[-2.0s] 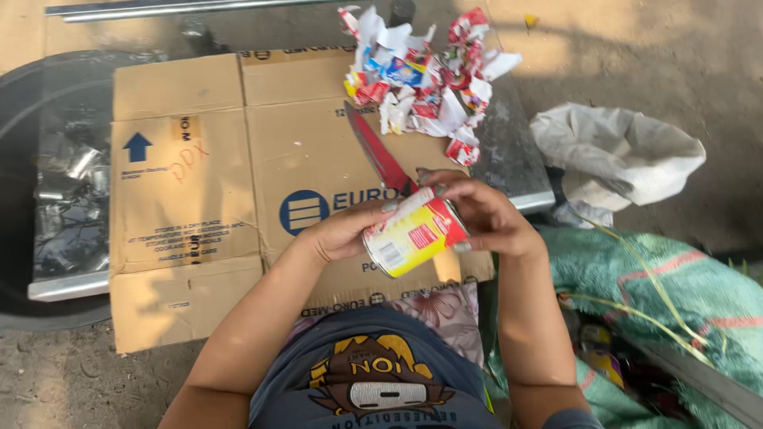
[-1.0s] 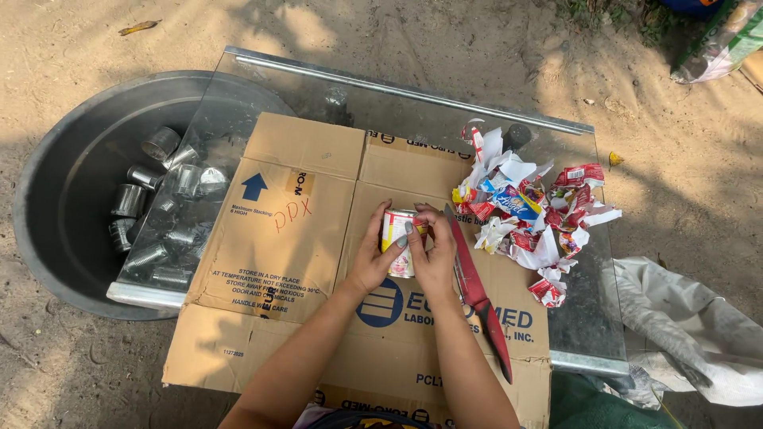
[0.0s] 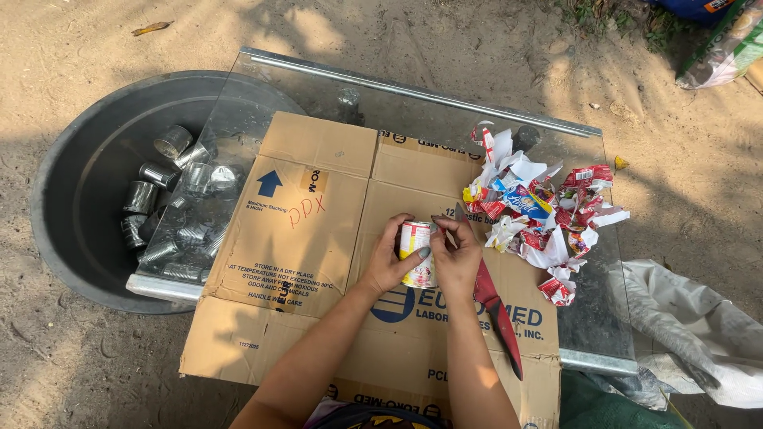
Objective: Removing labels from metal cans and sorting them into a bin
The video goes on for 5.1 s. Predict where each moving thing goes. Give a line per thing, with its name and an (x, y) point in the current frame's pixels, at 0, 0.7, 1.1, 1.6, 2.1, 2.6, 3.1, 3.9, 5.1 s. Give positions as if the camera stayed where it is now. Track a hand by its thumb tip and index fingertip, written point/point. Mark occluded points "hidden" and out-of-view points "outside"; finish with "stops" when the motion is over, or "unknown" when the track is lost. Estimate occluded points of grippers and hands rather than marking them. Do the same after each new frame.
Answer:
metal can: (417, 253) (416, 254) (417, 254) (431, 258) (448, 242) (444, 245) (440, 246) stops
red and yellow paper label: (417, 253) (416, 254) (417, 254) (431, 258) (448, 242) (444, 245) (440, 246) stops
left hand: (426, 253)/(413, 219) (425, 255)/(415, 219) (426, 254)/(415, 219) (432, 263)/(418, 224) (440, 254)/(427, 218) (437, 255)/(424, 215) (439, 251)/(428, 211) (447, 243)/(434, 207) (445, 245)/(432, 208)
right hand: (436, 233)/(437, 222) (435, 236)/(435, 225) (437, 235)/(437, 226) (456, 239)/(453, 228) (479, 216)/(474, 212) (476, 227)/(469, 214) (467, 227)/(466, 217) (461, 232)/(456, 213) (464, 229)/(456, 217)

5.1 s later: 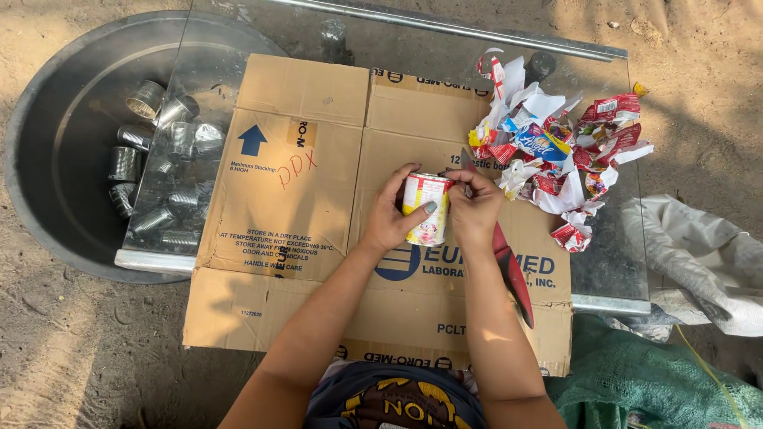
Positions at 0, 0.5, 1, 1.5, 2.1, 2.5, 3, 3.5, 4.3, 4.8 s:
right hand: (457, 189)/(447, 176) (448, 190)/(446, 174) (446, 184)/(445, 172) (450, 187)/(445, 174) (446, 187)/(442, 175) (455, 199)/(448, 172) (444, 184)/(455, 177) (451, 192)/(458, 184) (460, 190)/(457, 191) (456, 188)/(454, 190)

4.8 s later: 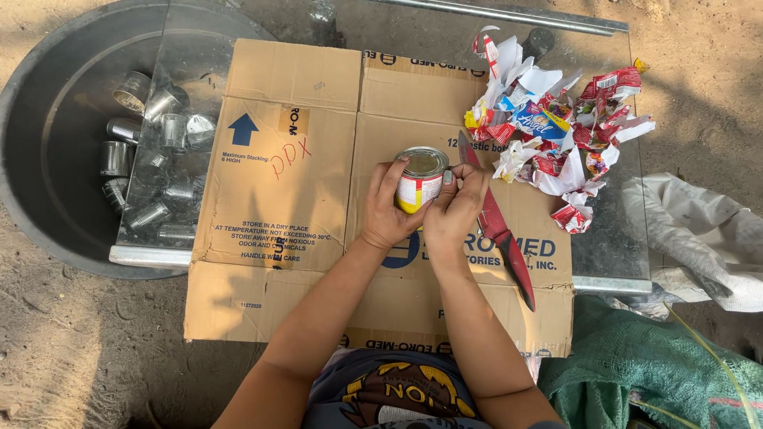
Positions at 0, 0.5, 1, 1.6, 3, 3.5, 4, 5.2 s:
metal can: (420, 181) (420, 182) (422, 182) (423, 181) (422, 183) (424, 185) (423, 188) (425, 196)
red and yellow paper label: (418, 193) (420, 191) (420, 193) (421, 192) (422, 193) (425, 194) (425, 196) (428, 206)
left hand: (434, 198)/(410, 156) (432, 195)/(407, 153) (433, 198)/(409, 156) (435, 198)/(411, 155) (435, 200)/(411, 154) (435, 201)/(411, 155) (433, 200)/(409, 158) (434, 208)/(418, 170)

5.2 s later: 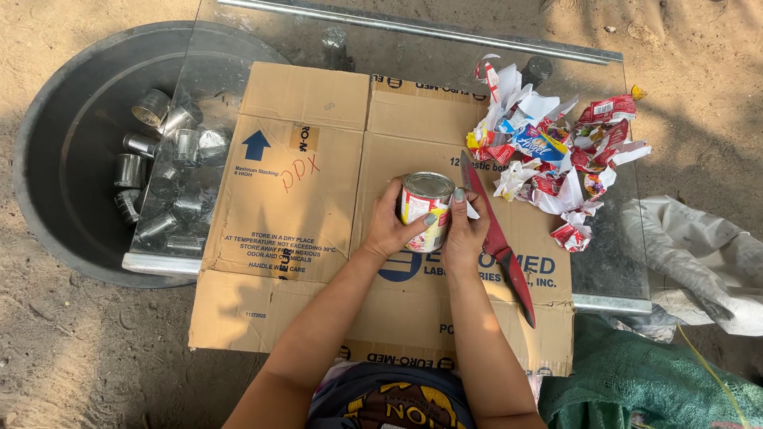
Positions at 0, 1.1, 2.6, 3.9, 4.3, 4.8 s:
metal can: (426, 209) (427, 209) (432, 198) stops
red and yellow paper label: (429, 218) (432, 215) (442, 208) (453, 204) (455, 204) (465, 199)
left hand: (434, 220)/(419, 184) (434, 215)/(421, 182) (449, 213)/(429, 180) (445, 225)/(432, 177) stops
right hand: (463, 192)/(458, 198) (459, 194)/(456, 191) (468, 180)/(464, 179) (464, 183)/(466, 169) (459, 190)/(462, 181) (460, 191)/(465, 180)

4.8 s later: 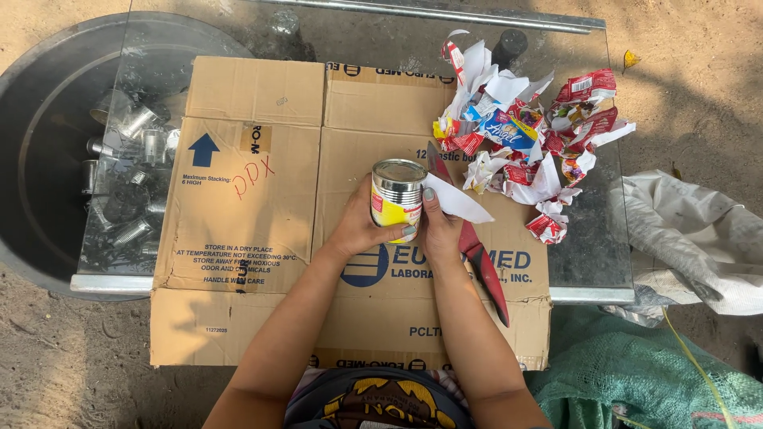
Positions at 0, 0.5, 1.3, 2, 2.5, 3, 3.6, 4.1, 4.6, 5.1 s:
red and yellow paper label: (429, 203) (437, 204) (438, 198) (442, 195) (444, 196) (436, 204) (452, 203) (452, 200) (458, 203) (460, 200)

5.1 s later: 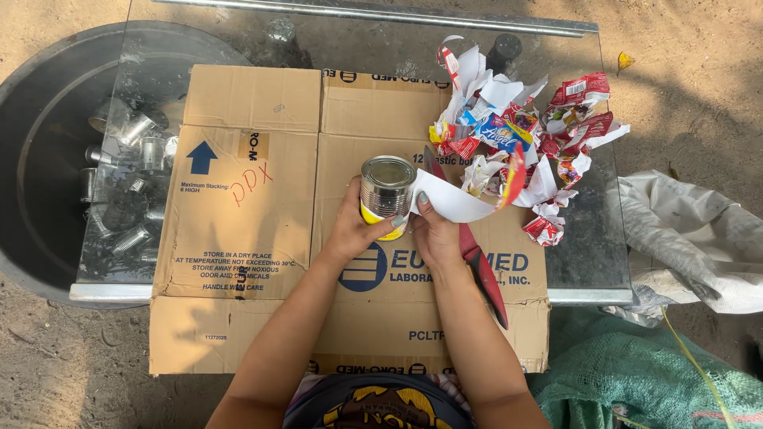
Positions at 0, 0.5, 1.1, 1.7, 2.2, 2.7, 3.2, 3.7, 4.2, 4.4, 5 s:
red and yellow paper label: (459, 203) (466, 205) (466, 200) (458, 199) (471, 198) (471, 201) (465, 192) (467, 192) (473, 190) (476, 194) (431, 195)
right hand: (419, 198)/(431, 180) (419, 195)/(432, 175) (417, 198)/(431, 178) (415, 199)/(424, 184) (421, 199)/(433, 184) (415, 201)/(429, 186) (421, 201)/(432, 187) (410, 207)/(421, 188) (423, 200)/(435, 185) (408, 206)/(421, 186) (407, 214)/(424, 191)

